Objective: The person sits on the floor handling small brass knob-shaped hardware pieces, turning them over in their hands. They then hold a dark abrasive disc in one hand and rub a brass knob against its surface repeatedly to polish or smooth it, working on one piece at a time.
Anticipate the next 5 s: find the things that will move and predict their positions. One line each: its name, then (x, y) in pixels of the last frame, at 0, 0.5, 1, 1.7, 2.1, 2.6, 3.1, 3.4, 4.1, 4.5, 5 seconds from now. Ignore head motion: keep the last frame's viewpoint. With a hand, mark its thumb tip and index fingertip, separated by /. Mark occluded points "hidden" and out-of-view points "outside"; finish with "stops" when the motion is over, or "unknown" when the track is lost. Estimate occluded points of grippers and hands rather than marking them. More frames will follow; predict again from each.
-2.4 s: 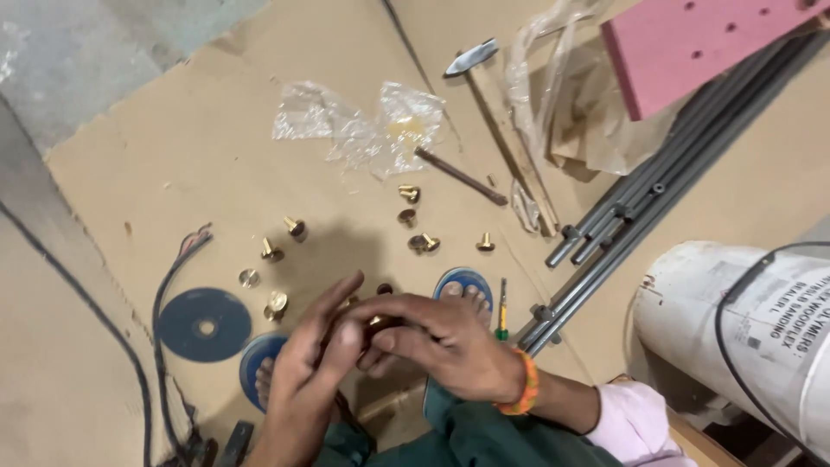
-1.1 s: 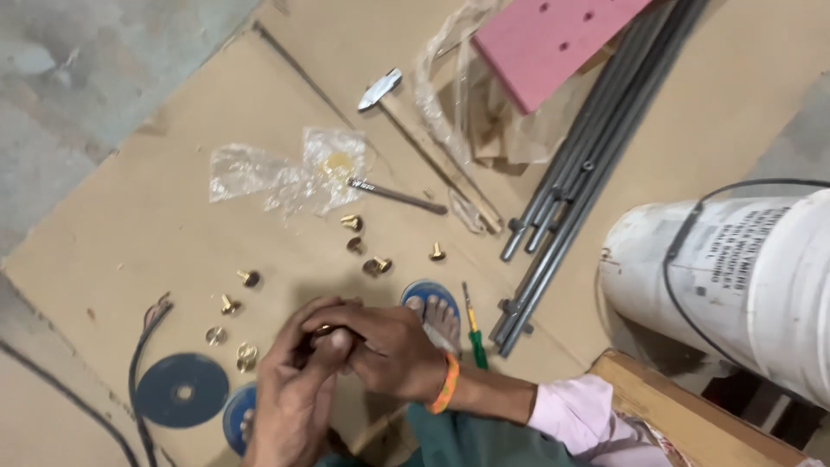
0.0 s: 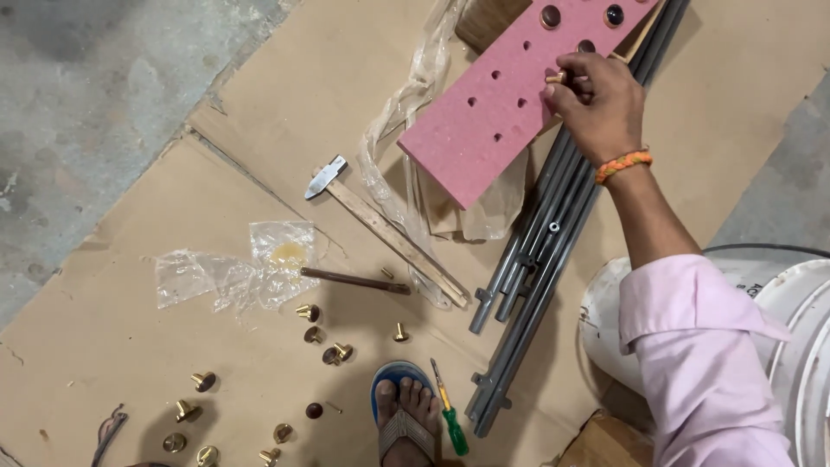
brass knob with brown inlay: (559, 78) (552, 76) (531, 72) hidden hidden hidden hidden hidden hidden hidden hidden
small round brown cap: (314, 411) (314, 411) (314, 411) (314, 411) (314, 411) (314, 438) (306, 442) (299, 446) outside outside outside
brass knob: (270, 457) (270, 457) (270, 457) (270, 457) (270, 457) (270, 466) outside outside outside outside outside
right hand: (553, 87)/(567, 64) (545, 87)/(557, 71) (559, 95)/(544, 69) outside/(418, 460) (318, 414)/(321, 400) (312, 448)/(301, 435) outside/(293, 459) (293, 460)/(283, 445) outside/(267, 466) outside outside

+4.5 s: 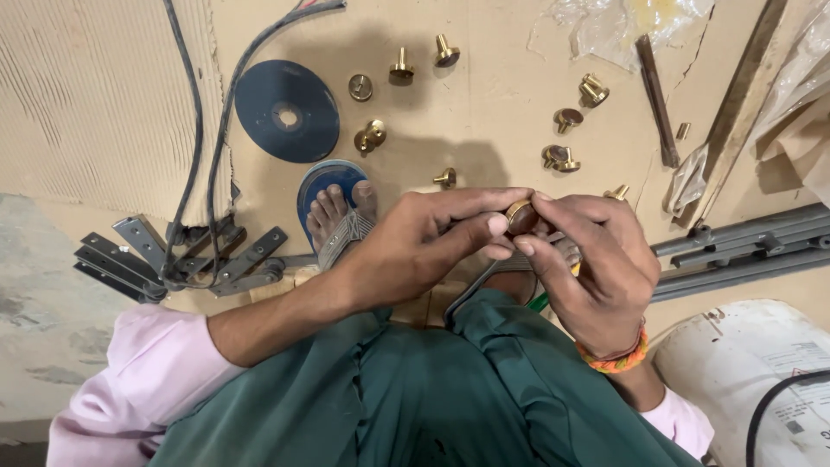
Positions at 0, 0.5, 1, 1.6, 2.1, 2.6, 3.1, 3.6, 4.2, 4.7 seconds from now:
small round brown cap: (523, 219) (521, 222) (566, 223) hidden hidden hidden hidden hidden hidden hidden
brass knob: (517, 214) (516, 217) (522, 228) (517, 222) (509, 224) (510, 225) (509, 235) (511, 219) stops
left hand: (498, 226)/(529, 195) (497, 230)/(531, 198) (492, 230)/(533, 201) (489, 226)/(522, 202) (490, 235)/(513, 209) (490, 235)/(516, 211) (487, 240)/(512, 216) (487, 232)/(515, 203) (486, 229)/(511, 195) (482, 228)/(512, 196)
right hand: (525, 236)/(546, 198) (524, 236)/(547, 202) (564, 237)/(585, 199) (549, 239)/(555, 222) (524, 240)/(520, 214) (524, 227)/(537, 219) (611, 204)/(616, 211) (538, 244)/(549, 226) (509, 240)/(537, 200) (516, 240)/(526, 221)

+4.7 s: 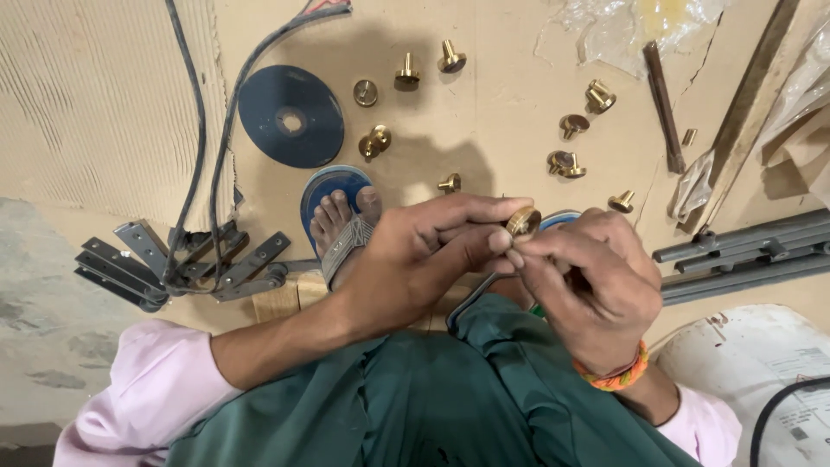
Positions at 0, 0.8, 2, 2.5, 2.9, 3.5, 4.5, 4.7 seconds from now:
brass knob: (523, 223) (535, 233) (534, 230) (536, 227) (540, 234) (534, 244) (532, 233) (533, 233)
left hand: (491, 240)/(522, 207) (501, 250)/(529, 211) (506, 257)/(531, 209) (502, 252)/(529, 204) (506, 254)/(534, 212) (502, 268)/(533, 224) (501, 258)/(530, 212) (502, 257)/(529, 212)
right hand: (524, 250)/(536, 233) (535, 251)/(546, 236) (539, 243)/(568, 223) (546, 248)/(561, 230) (544, 260)/(561, 242) (529, 270)/(545, 248) (539, 258)/(553, 241) (535, 261)/(552, 243)

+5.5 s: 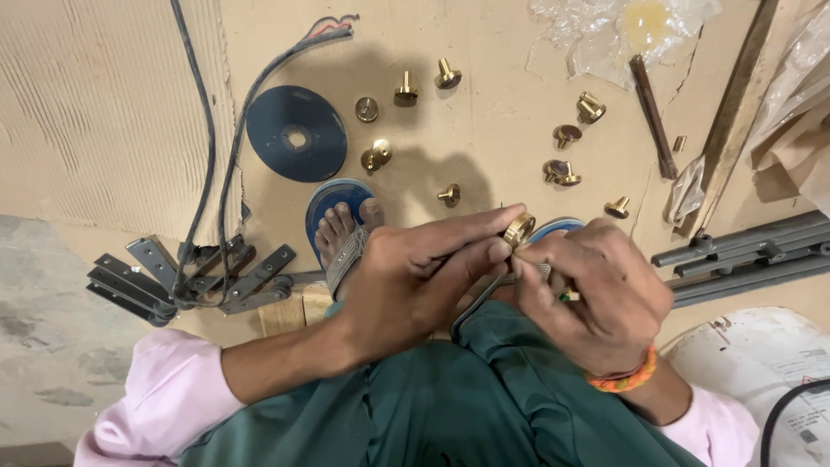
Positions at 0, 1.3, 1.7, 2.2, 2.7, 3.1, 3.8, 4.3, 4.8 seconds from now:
small round brown cap: hidden hidden hidden (566, 223) (575, 239) (528, 237) (522, 240) (519, 240) (513, 237)
brass knob: (519, 230) (526, 235) (529, 237) (497, 223) (528, 233) (522, 224) (511, 227) stops
left hand: (492, 256)/(511, 208) (502, 259)/(519, 211) (500, 261)/(523, 215) (482, 220)/(498, 215) (492, 242)/(523, 212) (497, 248)/(522, 213) (488, 250)/(518, 208) (492, 255)/(516, 210) (495, 252)/(512, 217)
right hand: (522, 252)/(540, 236) (534, 231)/(553, 233) (584, 207)/(604, 211) (554, 233)/(562, 200) (586, 243)/(604, 224) (539, 254)/(551, 244) (517, 252)/(551, 216) (513, 252)/(546, 218) (517, 256)/(545, 223)

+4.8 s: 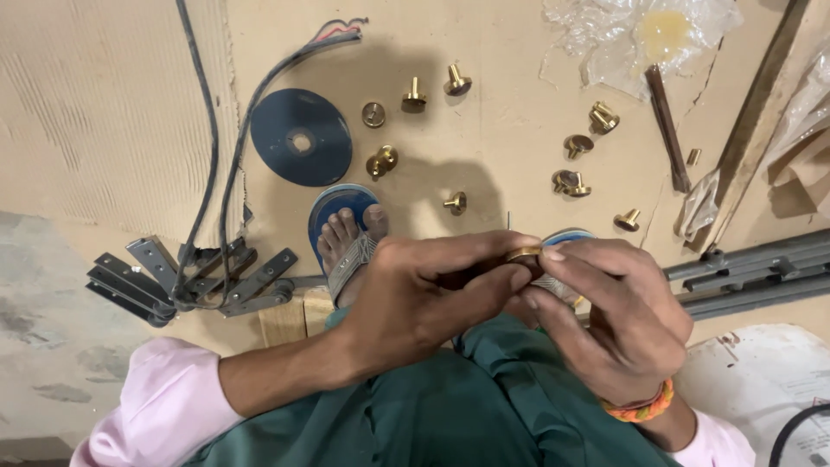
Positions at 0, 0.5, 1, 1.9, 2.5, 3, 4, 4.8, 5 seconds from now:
small round brown cap: (527, 263) (538, 267) (543, 264) (520, 246) (475, 261) (513, 246) (501, 244) (522, 263) (529, 270)
brass knob: (523, 256) (533, 259) (533, 256) (519, 238) (428, 238) (426, 219) (422, 184) stops
brass knob: (455, 202) (455, 202) (455, 202) (455, 202) (455, 202) (455, 202) (489, 244) (512, 259) (514, 267)
left hand: (509, 281)/(527, 243) (515, 288)/(533, 240) (500, 284)/(529, 230) (503, 243)/(523, 235) (432, 252)/(433, 236) (441, 234)/(440, 220) (486, 261)/(498, 227) (498, 271)/(525, 232) (504, 287)/(533, 238)
right hand: (530, 282)/(562, 252) (540, 278)/(570, 250) (543, 270)/(570, 242) (528, 277)/(553, 230) (481, 275)/(489, 257) (507, 251)/(518, 235) (510, 252)/(514, 232) (530, 275)/(542, 248) (532, 281)/(551, 255)

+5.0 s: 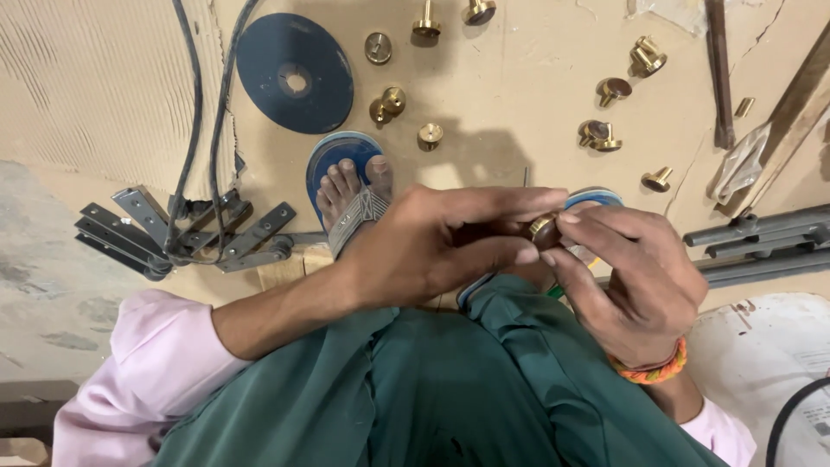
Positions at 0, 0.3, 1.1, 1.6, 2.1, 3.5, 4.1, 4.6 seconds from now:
small round brown cap: (547, 233) (552, 247) (561, 246) (562, 250) (557, 251) (480, 216) (489, 207) (554, 193)
brass knob: (538, 230) (545, 238) (564, 243) (552, 243) (543, 244) hidden (457, 204) hidden
brass knob: (393, 100) (393, 100) (393, 100) (393, 100) (393, 100) (393, 100) (451, 143) (509, 186)
left hand: (520, 252)/(558, 197) (522, 257)/(559, 211) (527, 253)/(570, 214) (530, 254)/(570, 210) (527, 258)/(568, 199) (438, 205)/(458, 176) (400, 128)/(409, 113) (483, 176)/(506, 165)
right hand: (549, 246)/(575, 217) (546, 257)/(591, 227) (582, 269)/(621, 236) (569, 265)/(582, 226) (561, 259)/(582, 228) (487, 227)/(479, 199) (490, 221)/(494, 191) (544, 213)/(565, 175)

